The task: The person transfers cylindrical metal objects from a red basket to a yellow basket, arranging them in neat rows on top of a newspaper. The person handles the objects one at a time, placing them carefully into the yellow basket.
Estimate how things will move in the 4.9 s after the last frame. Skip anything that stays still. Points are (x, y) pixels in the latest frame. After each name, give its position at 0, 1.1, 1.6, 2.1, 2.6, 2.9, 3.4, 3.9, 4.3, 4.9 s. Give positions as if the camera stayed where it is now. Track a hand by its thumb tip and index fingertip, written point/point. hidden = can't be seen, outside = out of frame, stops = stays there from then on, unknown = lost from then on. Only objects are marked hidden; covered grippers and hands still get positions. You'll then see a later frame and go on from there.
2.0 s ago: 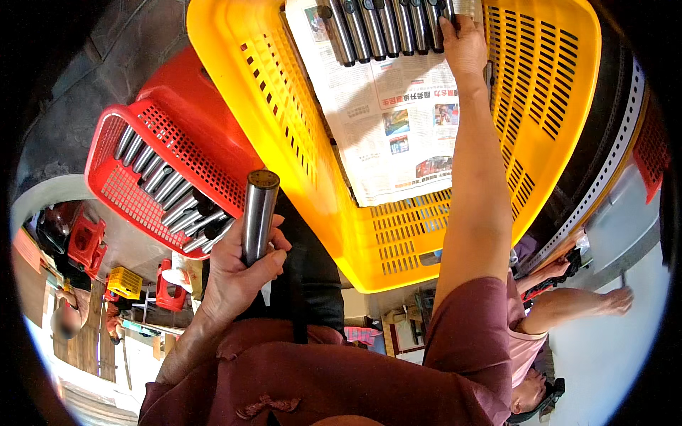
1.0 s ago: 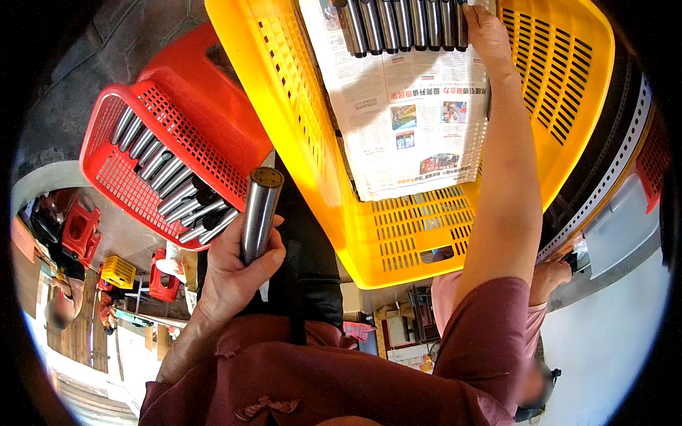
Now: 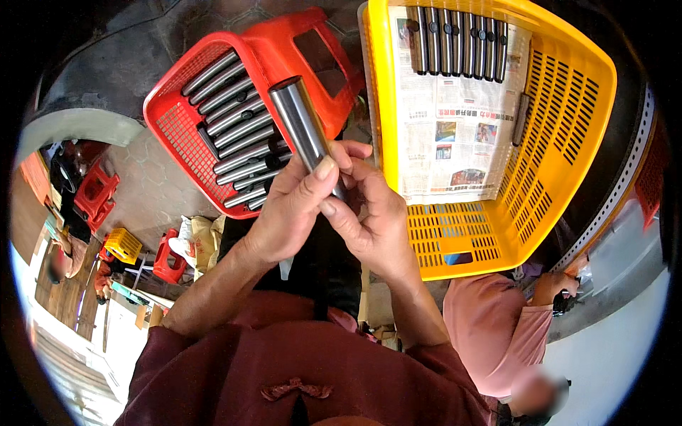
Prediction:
steel cylinder with black button: (307, 136) (420, 65) (406, 44) (409, 38) hidden hidden hidden hidden hidden (408, 42)
steel cylinder with black button: hidden hidden hidden hidden hidden hidden (258, 97) (254, 114) (220, 147) (364, 212)
steel cylinder with black button: hidden hidden hidden hidden (201, 92) (201, 92) (218, 91) (209, 109) (174, 150) (233, 200)
left hand: (320, 161)/(347, 160) (346, 211)/(349, 176) (328, 223)/(333, 193) (257, 208)/(264, 188) (210, 152)/(204, 130) (231, 116)/(219, 85) (234, 117)/(228, 90) (231, 121)/(239, 110) (210, 166)/(225, 146) (289, 186)/(300, 171)
right hand: (316, 206)/(339, 163) (409, 103)/(426, 108) (394, 60)/(411, 70) (412, 62)/(418, 60) (468, 90)/(461, 99) (341, 175)/(347, 166) (250, 160)/(270, 132) (243, 150)/(264, 137) (195, 184)/(223, 148) (398, 225)/(336, 219)

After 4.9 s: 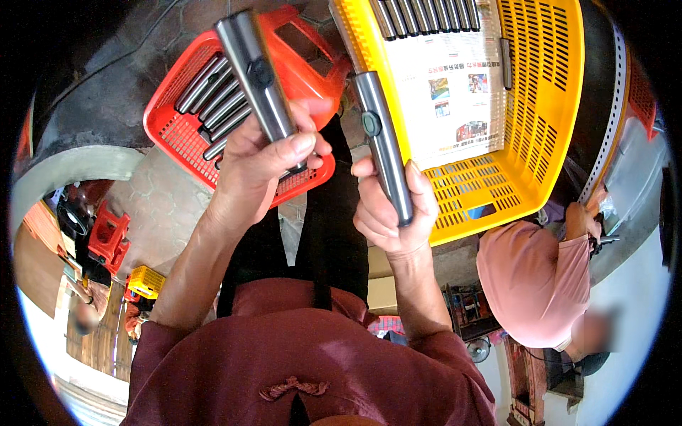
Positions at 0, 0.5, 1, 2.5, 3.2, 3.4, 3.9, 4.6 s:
steel cylinder with black button: (384, 147) (437, 89) (479, 7) (493, 8) (500, 9) stops
steel cylinder with black button: (261, 85) outside (335, 76) (329, 99) (471, 71) (511, 58) (493, 1) (491, 3)
left hand: (304, 134)/(312, 122) (411, 81)/(396, 74) (358, 148)/(341, 148) (366, 162)/(349, 161) (452, 150)/(434, 117) (458, 158)/(446, 118) (416, 164)/(420, 139) (362, 190)/(370, 166)
right hand: (419, 160)/(357, 164) (433, 124)/(452, 103) (474, 9)/(482, 6) (490, 6)/(497, 7) (442, 116)/(457, 89) (480, 80)/(488, 73) (486, 6)/(493, 6) (492, 17)/(499, 18)

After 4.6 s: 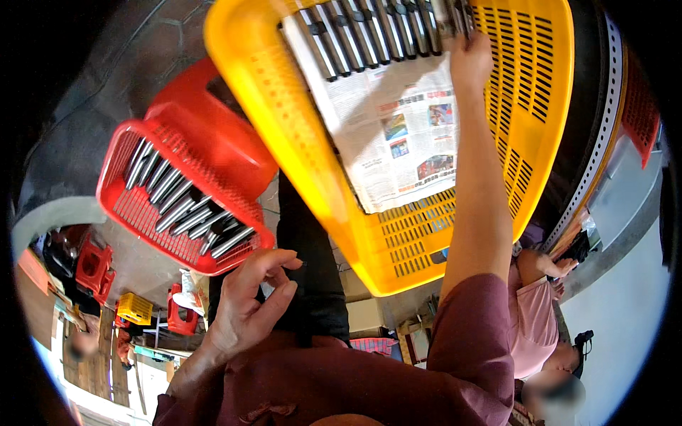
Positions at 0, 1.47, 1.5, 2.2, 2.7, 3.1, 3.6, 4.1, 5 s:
steel cylinder with black button: hidden (191, 221) (199, 225) (476, 56) (448, 23) stops
steel cylinder with black button: hidden hidden hidden (339, 226) (332, 201) (327, 196) (331, 147) (430, 104) (459, 26)
left hand: (288, 286)/(294, 261) (196, 256)/(181, 218) (205, 263)/(189, 222) (335, 250)/(316, 193) (334, 241)/(304, 180) (325, 235)/(302, 182) (342, 191)/(325, 156) (409, 152)/(395, 107) (374, 172)/(394, 148)
right hand: (461, 35)/(470, 36) (165, 258)/(193, 255) (173, 263)/(201, 261) (460, 72)/(479, 71) (445, 20)/(458, 14) (447, 31)/(456, 26) (390, 147)/(412, 118) (414, 143)/(432, 123) (447, 22)/(451, 9)

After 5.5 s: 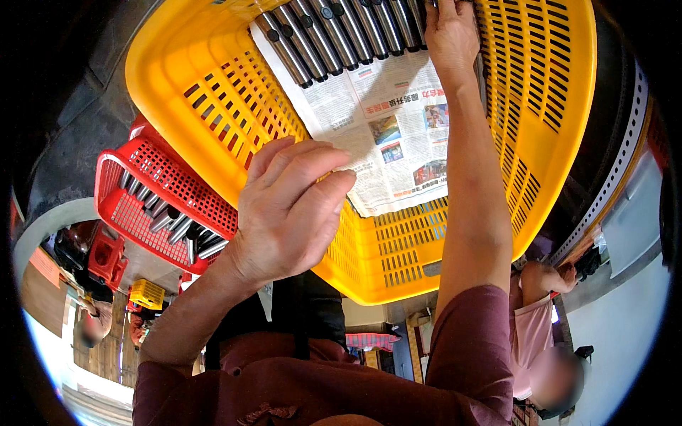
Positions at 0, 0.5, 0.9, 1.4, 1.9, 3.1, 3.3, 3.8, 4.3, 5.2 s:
steel cylinder with black button: hidden hidden hidden hidden hidden (333, 168) (287, 279) (306, 204) (271, 71) (274, 64)
steel cylinder with black button: hidden hidden hidden hidden hidden (145, 259) (209, 265) (280, 263) (256, 279) (227, 275)
left hand: (326, 202)/(345, 178) (328, 201)/(346, 179) (343, 209)/(352, 192) (150, 221)/(137, 208) (180, 218)/(169, 193) (175, 268)/(173, 250) (238, 304)/(232, 258) (301, 294)/(292, 262) (277, 293)/(267, 266) (249, 287)/(240, 258)
right hand: (434, 3)/outside outside (436, 6)/outside (364, 181)/(365, 150) (193, 274)/(181, 267) (338, 197)/(367, 176) (316, 298)/(309, 263) (288, 264)/(330, 223) (281, 105)/(301, 86) (290, 99)/(297, 106)

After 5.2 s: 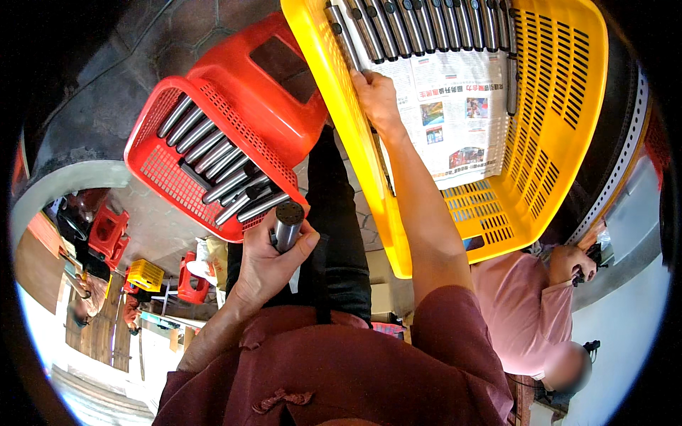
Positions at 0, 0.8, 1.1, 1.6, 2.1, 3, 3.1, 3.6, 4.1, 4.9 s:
steel cylinder with black button: (367, 32) (367, 32) (367, 32) (367, 32) (367, 32) (367, 32) (367, 32) (351, 19) stops
steel cylinder with black button: (343, 39) (347, 35) (341, 25) (345, 22) (340, 37) stops
steel cylinder with black button: (287, 227) (295, 213) (296, 213) (288, 212) (387, 138) (369, 100) stops
left hand: (312, 240)/(303, 210) (323, 222)/(313, 195) (325, 223)/(315, 196) (335, 223)/(321, 213) (421, 145)/(427, 138) (358, 149)/(354, 138) (357, 149)/(355, 139) (360, 139)/(357, 134) (352, 140)/(353, 132) (351, 140)/(352, 131)
right hand: (354, 72)/(355, 81) (356, 67)/(356, 58) (343, 40)/(349, 24) (345, 31)/(351, 19) (362, 231)/(398, 184) (372, 60)/(364, 76) (372, 70)/(375, 77) (346, 34)/(364, 31) (343, 21)/(356, 22) (351, 29)/(354, 25)

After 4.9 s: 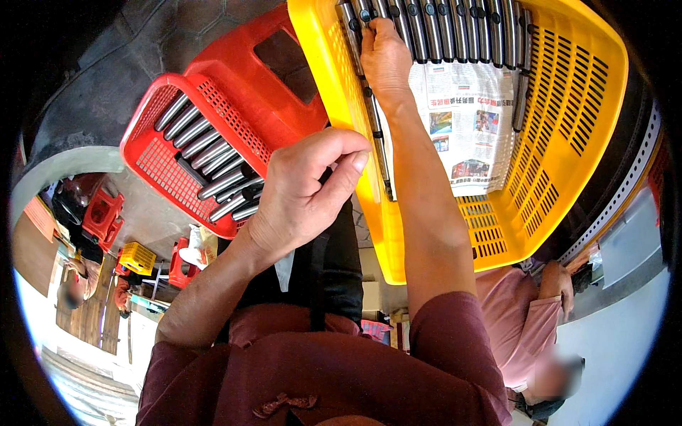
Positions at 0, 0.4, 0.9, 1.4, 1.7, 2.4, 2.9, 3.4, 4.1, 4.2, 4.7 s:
steel cylinder with black button: (365, 19) (371, 34) stops
steel cylinder with black button: (510, 34) (510, 34) (513, 37) (379, 199) (347, 218) (326, 181) (331, 174) (330, 173) stops
left hand: (360, 158)/(361, 149) (360, 159)/(359, 153) (372, 183)/(376, 172) (422, 204)/(425, 168) (373, 214)/(370, 213) (361, 186)/(352, 192) (366, 179)/(350, 192) (361, 182)/(351, 188) stops
right hand: (366, 31)/(370, 27) (471, 39)/(491, 31) (498, 42)/(515, 49) (374, 199)/(384, 159) (499, 46)/(508, 45) (395, 81)/(394, 66) (367, 74)/(370, 51) (381, 62)/(394, 42) (408, 51)/(424, 33) (421, 47)/(437, 30) (437, 47)/(449, 29)

